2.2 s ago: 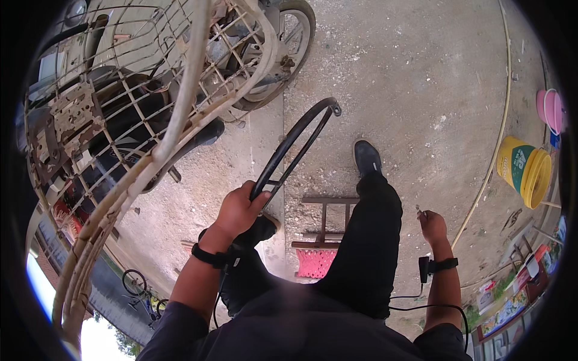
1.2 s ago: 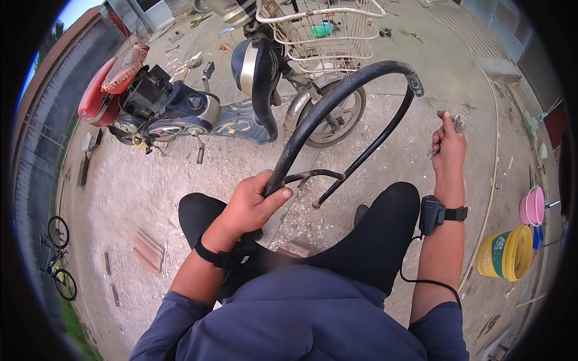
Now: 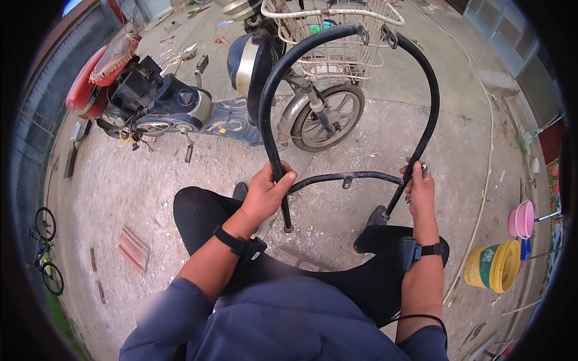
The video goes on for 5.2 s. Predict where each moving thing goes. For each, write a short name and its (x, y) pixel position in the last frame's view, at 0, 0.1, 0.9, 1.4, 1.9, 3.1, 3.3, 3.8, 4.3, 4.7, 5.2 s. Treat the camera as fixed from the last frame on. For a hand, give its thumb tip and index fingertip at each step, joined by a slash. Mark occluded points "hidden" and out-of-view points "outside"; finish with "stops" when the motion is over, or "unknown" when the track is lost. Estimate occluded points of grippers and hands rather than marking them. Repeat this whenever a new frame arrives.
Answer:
black U-shaped metal tube bracket: (348, 176) (353, 176) (349, 196) (350, 186) (346, 184) (341, 183) stops
small metal wrenches: (423, 172) (425, 172) (397, 168) (398, 153) (399, 151) (396, 151) stops
left hand: (293, 175)/(289, 175) (294, 175)/(292, 174) (301, 192)/(299, 194) (299, 181)/(299, 183) (292, 175)/(292, 177) (288, 171)/(288, 173) (287, 170)/(288, 172) (277, 167)/(285, 171) stops
right hand: (417, 161)/(407, 161) (417, 162)/(410, 163) (389, 165)/(389, 171) (388, 150)/(388, 156) (387, 151)/(386, 150) (384, 149)/(382, 149) stops

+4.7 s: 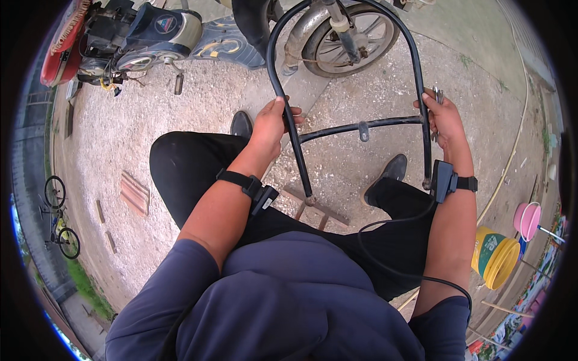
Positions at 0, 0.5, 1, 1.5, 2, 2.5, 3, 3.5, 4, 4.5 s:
black U-shaped metal tube bracket: (363, 125) (363, 125) (362, 125) (361, 125) (361, 125) (361, 125) (377, 127) (380, 139) (387, 110) (343, 90)
small metal wrenches: (438, 99) (437, 99) (436, 99) (435, 98) (434, 98) (435, 98) (443, 97) (438, 113) (437, 95) (417, 74)
left hand: (279, 98)/(290, 101) (280, 97)/(290, 101) (279, 97)/(288, 101) (279, 97)/(288, 101) (279, 98)/(287, 100) (286, 96)/(290, 106) (307, 108)/(309, 116) (329, 164)/(329, 156) (327, 196)/(331, 190) (309, 189)/(312, 184)
right hand: (423, 93)/(420, 91) (423, 92)/(419, 91) (423, 95)/(418, 92) (421, 92)/(419, 90) (421, 92)/(417, 90) (421, 92)/(418, 91) (430, 92)/(428, 90) (427, 108)/(425, 106) (424, 87)/(422, 83) (401, 68)/(395, 59)

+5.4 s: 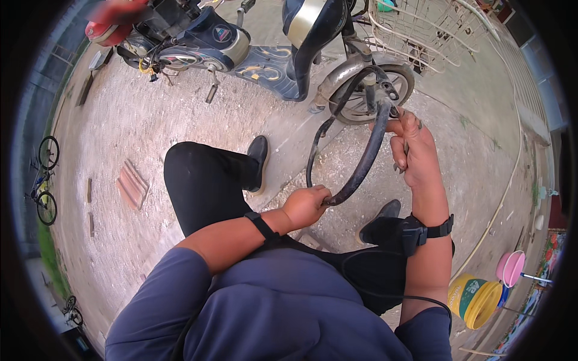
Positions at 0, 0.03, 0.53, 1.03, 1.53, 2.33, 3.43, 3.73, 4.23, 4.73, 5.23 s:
black U-shaped metal tube bracket: (316, 140) (314, 143) (310, 143) (313, 136) (315, 137) (316, 139) (322, 154) (324, 154) (328, 156) stops
small metal wrenches: (406, 146) (407, 148) (446, 151) (450, 157) (451, 159) (451, 158) (440, 154) (437, 153) stops
left hand: (326, 205)/(326, 200) (326, 205)/(326, 201) (330, 208)/(335, 204) (338, 208)/(344, 205) (340, 209)/(346, 205) (336, 209)/(342, 205) (336, 211)/(339, 209) stops
right hand: (400, 109)/(382, 109) (400, 112)/(385, 111) (428, 149)/(427, 137) (438, 160)/(439, 150) (438, 162)/(440, 152) (436, 159)/(436, 149) (422, 154)/(423, 142) (418, 153)/(420, 143) stops

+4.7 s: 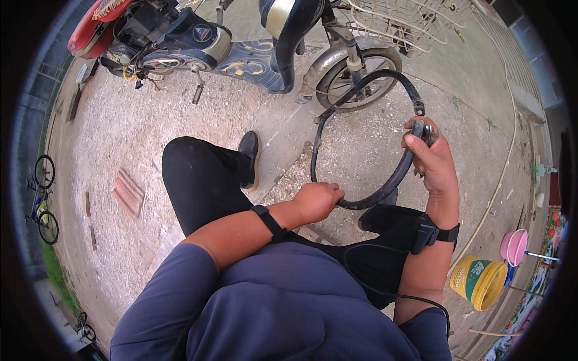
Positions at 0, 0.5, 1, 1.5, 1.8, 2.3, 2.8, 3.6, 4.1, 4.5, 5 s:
black U-shaped metal tube bracket: (317, 144) (319, 145) (319, 145) (311, 143) (298, 144) (292, 149) (292, 157) (289, 161) (279, 159) (291, 161) (302, 155)
small metal wrenches: (428, 134) (429, 133) (427, 132) (425, 130) (419, 125) (410, 117) (405, 115) (389, 102) (381, 109) (388, 94) (393, 76)
left hand: (333, 203)/(333, 199) (333, 203)/(333, 199) (332, 203)/(333, 199) (330, 203)/(331, 200) (327, 203)/(330, 199) (325, 201)/(326, 197) (332, 210)/(330, 203) (334, 210)/(333, 201) (344, 187)/(338, 179) (365, 176)/(357, 168) (379, 160)/(370, 152)
right hand: (407, 136)/(408, 127) (409, 133)/(409, 124) (407, 132)/(408, 125) (407, 132)/(406, 124) (403, 130)/(400, 120) (394, 124)/(390, 114) (391, 122)/(387, 113) (372, 106)/(370, 95) (371, 109)/(380, 93) (376, 97)/(377, 84) (380, 81)/(378, 68)

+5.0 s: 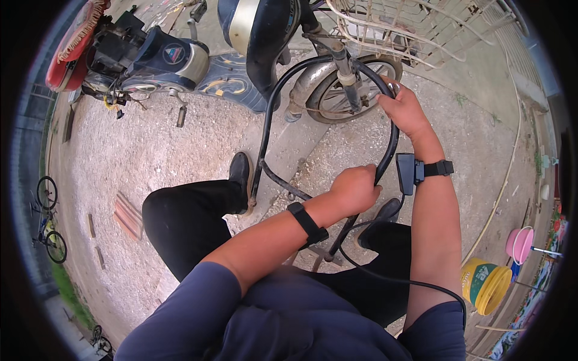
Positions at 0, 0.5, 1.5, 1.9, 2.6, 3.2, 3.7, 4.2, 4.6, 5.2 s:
black U-shaped metal tube bracket: (292, 190) (310, 183) (345, 173) (336, 159) (336, 162) (346, 174) (347, 174) (348, 174) (352, 172) (367, 170)
small metal wrenches: (393, 89) hidden hidden hidden (400, 91) (411, 88) (416, 83) (413, 76) (415, 68) (424, 80)
left hand: (378, 189)/(368, 179) (393, 168)/(381, 161) (340, 146)/(330, 137) (290, 147)/(272, 145) (300, 140)/(292, 140) (303, 151)/(300, 154) (300, 152)/(297, 153) (299, 152)/(296, 155) (300, 153)/(297, 156) (305, 156)/(303, 159)
right hand: (377, 96)/(375, 79) (378, 77)/(378, 76) (370, 74)/(386, 88) (371, 71)/(389, 85) (382, 86)/(385, 85) (394, 81)/(393, 83) (400, 76)/(400, 78) (395, 70)/(397, 73) (395, 64)/(399, 73) (409, 75)/(409, 85)

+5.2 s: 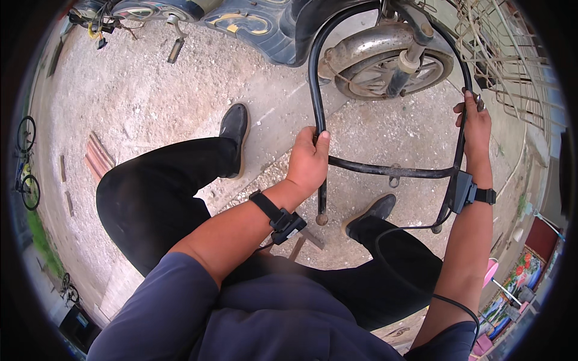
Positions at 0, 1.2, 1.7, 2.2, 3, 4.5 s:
black U-shaped metal tube bracket: (394, 171) (379, 125) (348, 119) (326, 96) (320, 61) (318, 48)
small metal wrenches: (479, 103) (474, 94) (461, 130) (434, 109) (415, 84) (417, 70)
left hand: (326, 133)/(320, 135) (318, 77)/(312, 79) (304, 103)/(287, 96) (354, 122)/(346, 127) (325, 85)/(322, 90) (311, 83)/(310, 86)
right hand: (467, 91)/(460, 98) (463, 81)/(453, 85) (458, 110)/(442, 120) (429, 86)/(417, 95) (397, 64)/(403, 56) (397, 51)/(389, 51)

